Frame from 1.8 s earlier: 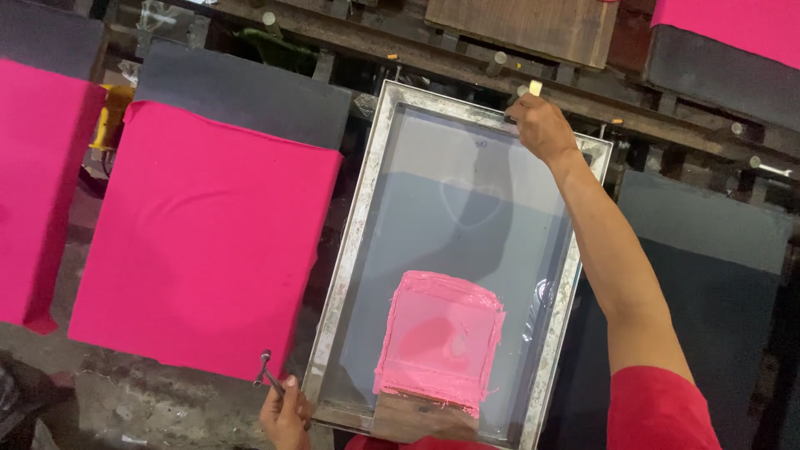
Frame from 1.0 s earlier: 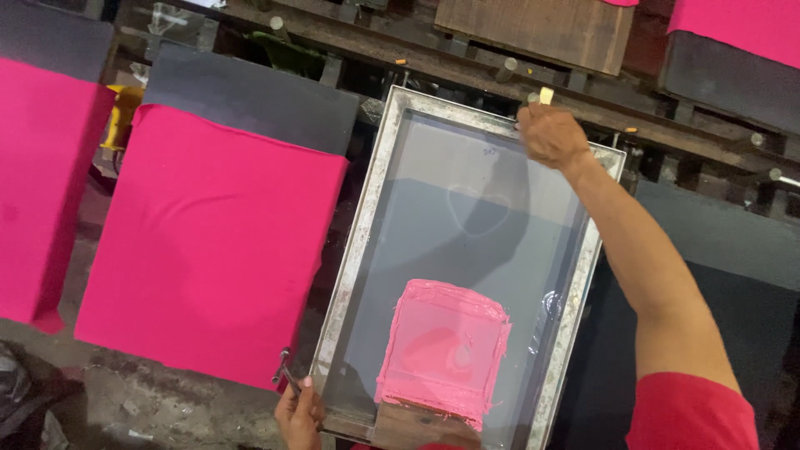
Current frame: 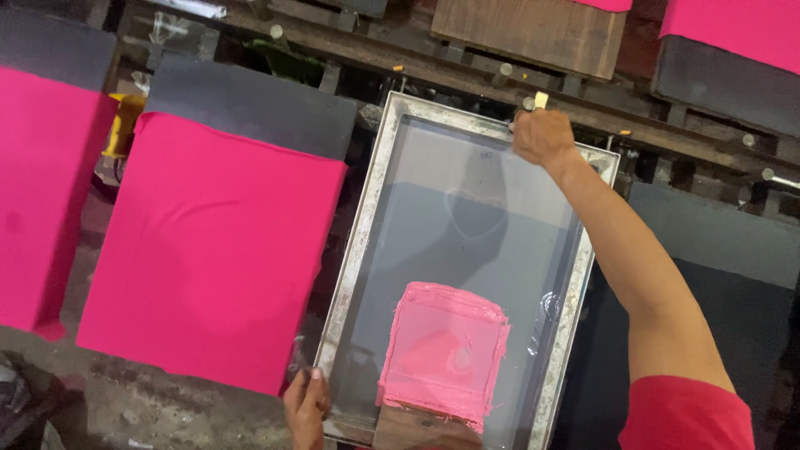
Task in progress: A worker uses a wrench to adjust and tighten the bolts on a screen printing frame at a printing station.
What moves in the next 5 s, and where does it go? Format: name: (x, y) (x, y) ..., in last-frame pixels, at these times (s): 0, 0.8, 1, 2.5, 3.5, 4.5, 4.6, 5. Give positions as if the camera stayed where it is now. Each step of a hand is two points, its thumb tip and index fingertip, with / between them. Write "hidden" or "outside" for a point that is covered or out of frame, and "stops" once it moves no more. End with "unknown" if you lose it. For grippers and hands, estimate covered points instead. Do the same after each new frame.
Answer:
dark metal socket wrench: (298, 359) (555, 95) (541, 106) (535, 118) (542, 94) (547, 98) (547, 95) (539, 98)
left hand: (316, 372)/(321, 385) (560, 109)/(566, 104) (526, 120)/(531, 113) (499, 134)/(518, 132) (511, 131)/(518, 132) (519, 131)/(529, 118) (517, 132)/(528, 120) (511, 132)/(527, 127)
right hand: (514, 124)/(528, 132) (569, 105)/(570, 102) (566, 101)/(564, 105) (540, 94)/(545, 95) (540, 107)/(545, 101) (556, 102)/(572, 105) (550, 101)/(565, 87) (547, 113)/(548, 106)

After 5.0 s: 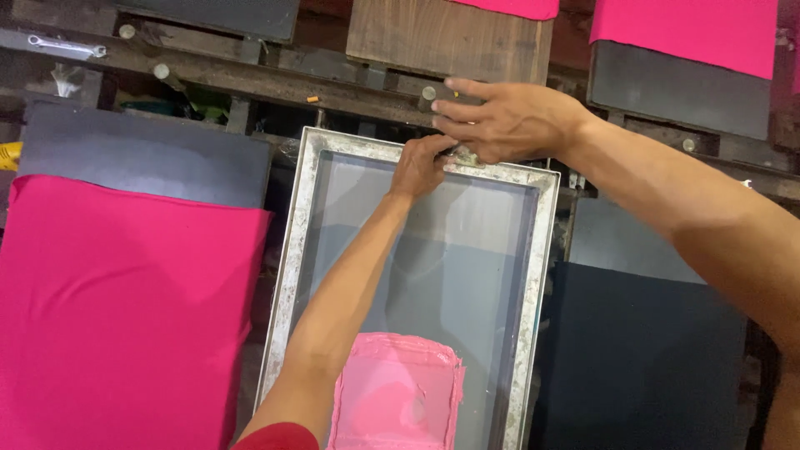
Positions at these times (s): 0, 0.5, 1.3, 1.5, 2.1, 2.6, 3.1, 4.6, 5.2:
dark metal socket wrench: (458, 125) (437, 127) (463, 142) (462, 148) (461, 136) (467, 130) (457, 125) (454, 124) (461, 146)
left hand: (442, 155)/(458, 150) (447, 148)/(456, 154) (445, 156)/(450, 135) (447, 155)/(448, 132) (447, 159)/(451, 135) (448, 157)/(455, 147) (433, 158)/(454, 150) (449, 155)/(454, 141) (452, 159)/(455, 153)
right hand: (468, 142)/(469, 133) (478, 109)/(432, 99) (485, 132)/(490, 140) (485, 132)/(485, 145) (485, 129)/(485, 138) (479, 133)/(483, 127) (479, 122)/(468, 132) (485, 132)/(455, 117) (480, 141)/(495, 150)

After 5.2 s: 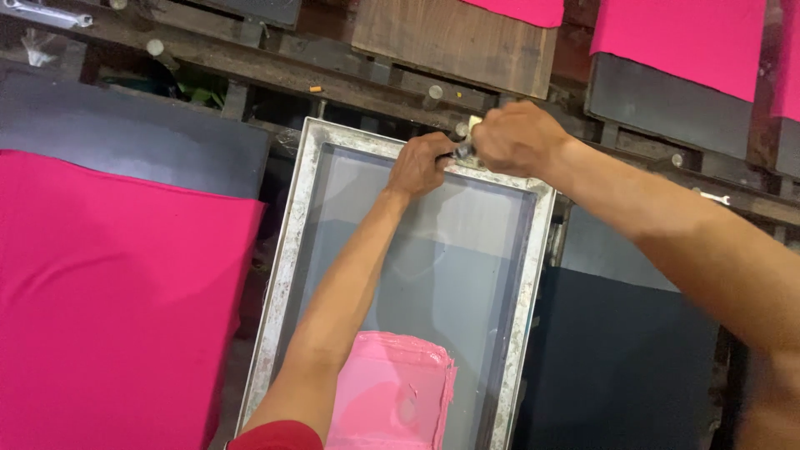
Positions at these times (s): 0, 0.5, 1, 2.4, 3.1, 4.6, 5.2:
dark metal socket wrench: (465, 148) (484, 139) (477, 153) (472, 121) (551, 108) (473, 152) (497, 140)
left hand: (452, 160)/(457, 154) (449, 158)/(455, 133) (448, 158)/(450, 123) (445, 157)/(449, 119) (452, 156)/(455, 141) (453, 158)/(449, 151) (452, 158)/(447, 156)
right hand: (485, 144)/(498, 154) (508, 142)/(494, 138) (498, 147)/(499, 157) (475, 139)/(476, 155) (536, 119)/(530, 122) (490, 139)/(496, 156) (530, 141)/(510, 144)

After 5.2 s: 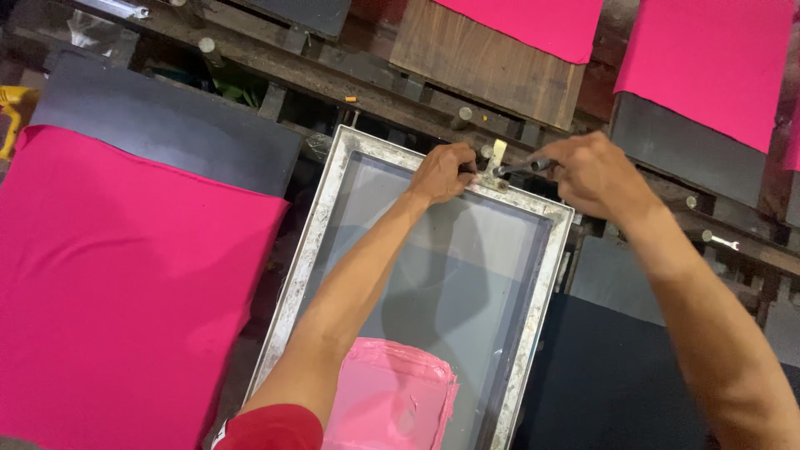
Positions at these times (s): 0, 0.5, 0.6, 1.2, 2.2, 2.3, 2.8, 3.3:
dark metal socket wrench: (524, 166) (524, 177) (525, 177) (508, 163) (489, 160) (483, 165) (501, 173) (508, 153)
right hand: (555, 170)/(536, 171) (556, 180)/(558, 194) (557, 180)/(559, 194) (527, 160)/(520, 166) (503, 175)/(502, 182) (507, 170)/(501, 176) (511, 152)/(510, 164) (520, 161)/(510, 149)

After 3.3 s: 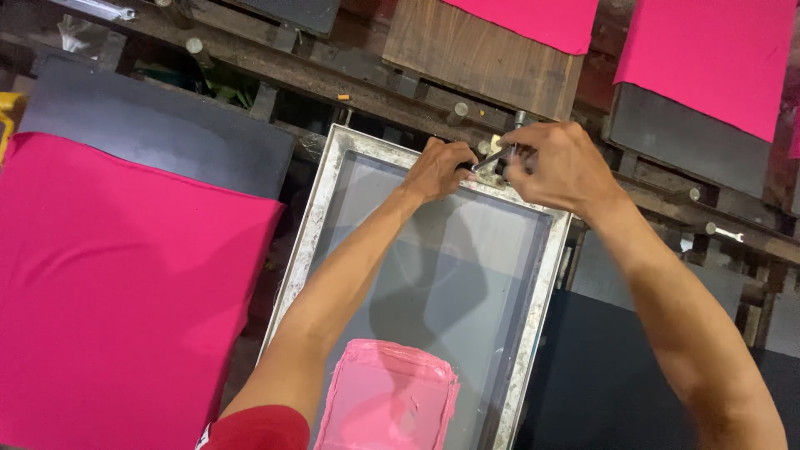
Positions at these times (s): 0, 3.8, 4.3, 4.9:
silver combination wrench: (99, 6) outside outside outside
right hand: (515, 157)/(504, 146) (130, 14)/(132, 16) outside outside

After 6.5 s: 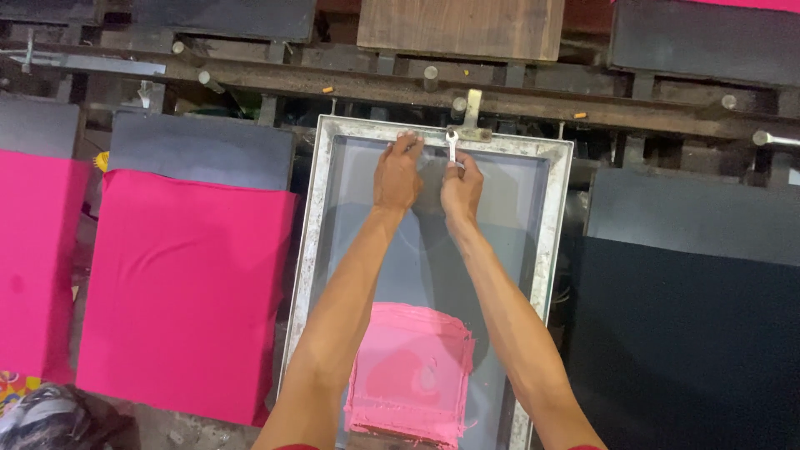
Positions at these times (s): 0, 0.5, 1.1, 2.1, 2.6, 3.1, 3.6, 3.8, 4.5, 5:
silver combination wrench: (452, 149) (452, 145) (453, 138) (453, 148) (459, 143) (453, 143) (450, 140) (454, 141) (462, 130) (469, 138)
left hand: (412, 166)/(421, 139) (409, 163)/(422, 144) (406, 156)/(420, 147) (435, 134)/(443, 133) (446, 125)/(451, 122) (446, 123)/(450, 121) (446, 126)/(449, 124) (446, 124)/(448, 122) (449, 133)/(454, 122) (450, 132)/(454, 125)
right hand: (452, 166)/(447, 157) (454, 161)/(449, 152) (452, 153)/(444, 146) (451, 161)/(447, 155) (461, 151)/(456, 148) (453, 155)/(443, 155) (445, 149)/(437, 149) (452, 150)/(447, 149) (470, 135)/(473, 142) (479, 146)/(480, 149)

